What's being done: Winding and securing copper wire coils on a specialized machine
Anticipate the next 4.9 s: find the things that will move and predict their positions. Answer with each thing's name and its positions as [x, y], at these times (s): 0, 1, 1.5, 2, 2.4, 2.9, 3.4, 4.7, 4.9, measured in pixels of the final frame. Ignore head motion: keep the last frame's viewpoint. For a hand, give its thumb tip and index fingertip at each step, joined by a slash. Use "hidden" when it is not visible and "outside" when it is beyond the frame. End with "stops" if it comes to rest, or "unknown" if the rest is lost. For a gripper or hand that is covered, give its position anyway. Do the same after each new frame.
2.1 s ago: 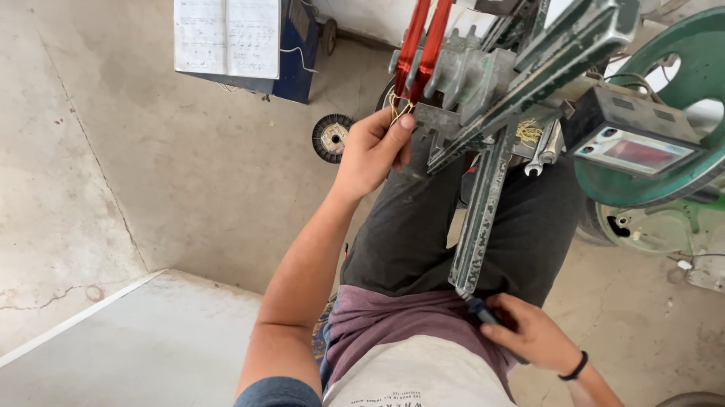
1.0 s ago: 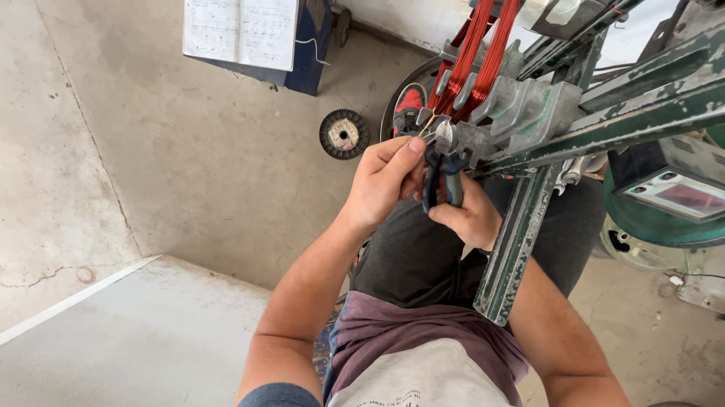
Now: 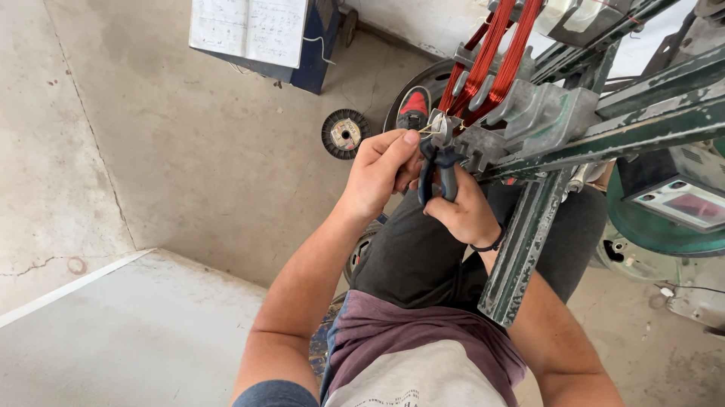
blue-handled side cutters: [439, 156] [517, 305] [524, 296] [523, 282] [519, 271] [515, 263] [516, 259] stops
red copper wire coils: [494, 59] [455, 56] [483, 54] [508, 63] [508, 63] [508, 63] [508, 63] [497, 61] [498, 59]
rotating metal coil winding frame: [561, 141] [537, 116] [568, 130] [518, 113] [548, 122] [577, 136] stops
left hand: [417, 131]/[416, 170] [544, 184]/[543, 186] [505, 242]/[510, 185] [439, 202]/[444, 193] [468, 225]/[487, 215] [455, 152]/[433, 115] [456, 155]/[420, 93] [463, 126]/[455, 100] [448, 128]/[446, 108]
right hand: [427, 202]/[421, 178] [511, 328]/[512, 294] [510, 317]/[515, 284] [509, 305]/[509, 286] [506, 293]/[505, 284] [501, 288]/[504, 287] [498, 283]/[499, 279] [497, 276]/[501, 286] [498, 274]/[499, 282]

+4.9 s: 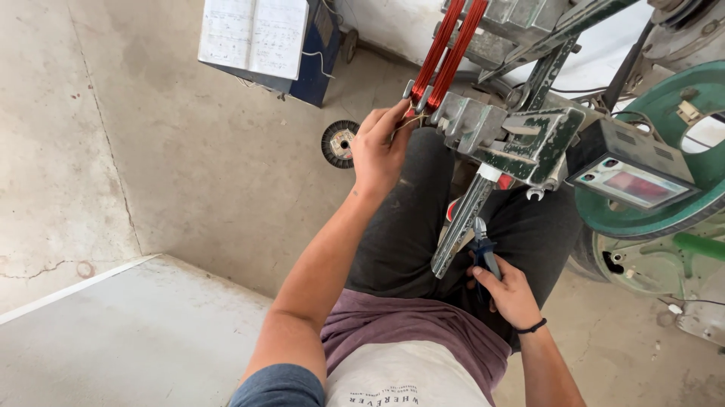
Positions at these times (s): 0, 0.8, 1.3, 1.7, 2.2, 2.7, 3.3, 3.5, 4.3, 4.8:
blue-handled side cutters: [483, 245] [465, 249] [424, 159] [431, 156] [426, 153] [422, 147] [410, 178] [465, 242] [687, 211] hidden
rotating metal coil winding frame: [521, 122] [514, 121] [508, 120] [509, 119] [514, 119] [517, 120] [513, 129] [513, 129] [502, 98] [466, 108]
left hand: [414, 121]/[409, 101] [402, 118]/[403, 150] [400, 121]/[397, 153] [399, 118]/[393, 154] [397, 117]/[391, 152] [386, 117]/[381, 150] [377, 145]/[374, 171] [431, 199]/[424, 199] [527, 223]/[529, 219] [435, 177]/[417, 159]
right hand: [468, 263]/[471, 273] [452, 260]/[455, 251] [409, 187]/[413, 181] [416, 184]/[415, 156] [416, 173]/[410, 167] [411, 178]/[406, 154] [416, 201]/[399, 169] [470, 257]/[460, 231] [656, 204]/[669, 197] [654, 120]/[669, 114]

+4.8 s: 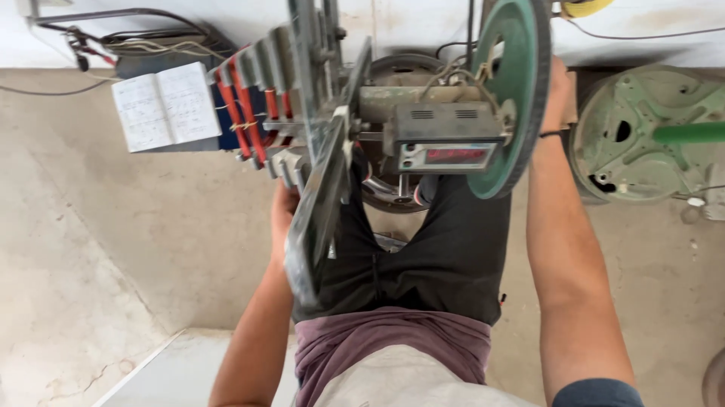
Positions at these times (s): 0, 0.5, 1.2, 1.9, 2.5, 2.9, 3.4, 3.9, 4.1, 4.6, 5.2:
red copper wire coils: [247, 107] [247, 107] [247, 107] [247, 107] [247, 107] [247, 107] [236, 96] [225, 73] [228, 78] [241, 93] [244, 95]
rotating metal coil winding frame: [323, 124] [315, 111] stops
left hand: [320, 199]/[304, 187] [309, 239]/[309, 233] [304, 305]/[301, 298] [212, 308]/[231, 294] [194, 206]/[201, 196] [218, 176]/[228, 165] [235, 160]/[239, 150] [238, 147]/[218, 131] [261, 144]/[208, 121] [255, 154]/[222, 155] [266, 154]/[236, 155]
right hand: [517, 58]/[529, 47] [421, 236]/[421, 238] [302, 283]/[302, 284] outside [117, 291]/[80, 290] [176, 254]/[178, 245] [155, 175]/[144, 149] [204, 165]/[186, 156] [210, 152]/[166, 133] [262, 130]/[257, 142] [264, 135]/[268, 143]

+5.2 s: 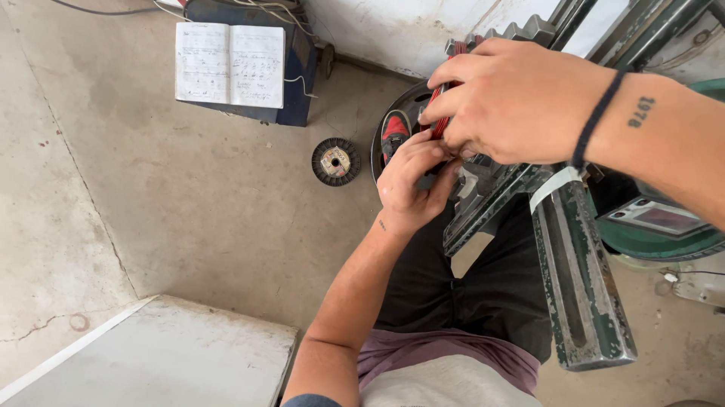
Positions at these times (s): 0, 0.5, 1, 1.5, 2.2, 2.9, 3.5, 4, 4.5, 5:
red copper wire coils: [447, 96] [455, 52] [473, 50] [463, 101] [455, 114] [469, 106] stops
left hand: [458, 161]/[440, 156] [457, 158]/[442, 159] [460, 160]/[441, 153] [462, 148]/[465, 153] [458, 147]/[465, 158] [436, 162]/[397, 150] [381, 244]/[384, 247] [422, 87]/[421, 97] [382, 206]/[369, 209] [398, 119]/[394, 131]
right hand: [469, 143]/[463, 151] [468, 142]/[467, 154] [490, 176]/[466, 143] [539, 291]/[541, 281] [483, 202]/[485, 194] [516, 207]/[516, 216] [473, 233]/[474, 232] [563, 258]/[560, 261] [555, 246]/[556, 245] [559, 248]/[557, 247]

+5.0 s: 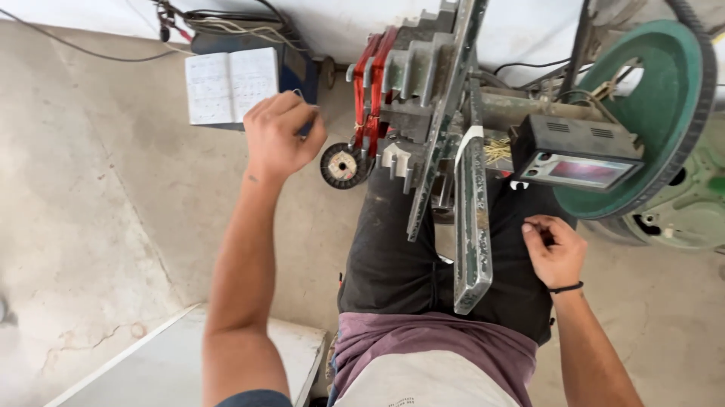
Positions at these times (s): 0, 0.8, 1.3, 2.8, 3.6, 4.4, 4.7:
red copper wire coils: [372, 90] [372, 90] [372, 90] [364, 109] [371, 108] stops
silver combination wrench: [519, 183] [519, 183] [519, 183] [520, 192] [508, 226] hidden hidden
rotating metal coil winding frame: [451, 113] [451, 113] [451, 113] [451, 113] [451, 113] [446, 130] [450, 126]
left hand: [316, 115]/[316, 126] [345, 137]/[333, 151] [356, 145]/[341, 154] [347, 143]/[338, 144] [357, 148]/[343, 159] [412, 201]/[437, 195] [419, 192]/[437, 190]
right hand: [529, 225]/[528, 225] [528, 220]/[527, 220] [529, 218]/[528, 218] [509, 196]/[511, 214] [491, 247]/[489, 248] [467, 210]/[463, 197] [466, 208]/[481, 184]

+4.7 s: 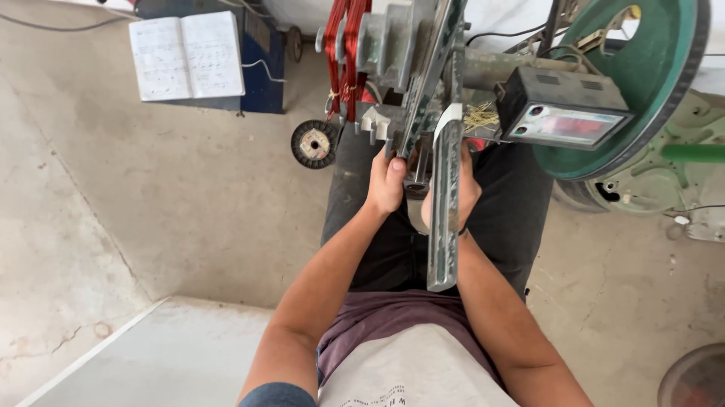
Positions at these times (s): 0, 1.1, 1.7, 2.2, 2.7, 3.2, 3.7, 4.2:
red copper wire coils: [346, 59] [346, 59] [346, 59] [346, 59] [346, 59] [345, 49] [294, 34] [340, 65]
silver combination wrench: hidden [461, 147] [473, 155] [503, 114] [483, 182] [467, 238] [488, 199] [507, 149]
rotating metal coil winding frame: [428, 85] [429, 89] [431, 85] [434, 76] [427, 63] stops
left hand: [397, 158]/[415, 157] [400, 153]/[413, 159] [399, 150]/[412, 146] [406, 151]/[405, 154] [368, 139]/[374, 127] [356, 83]/[366, 65] [273, 31]/[276, 37] [303, 123]/[285, 100]
right hand: [446, 172]/[461, 146] [454, 160]/[443, 155] [473, 152]/[456, 181] [486, 115]/[470, 107] [446, 164]/[439, 161] [457, 225]/[456, 224] [490, 201]/[479, 187] [535, 147]/[538, 143]

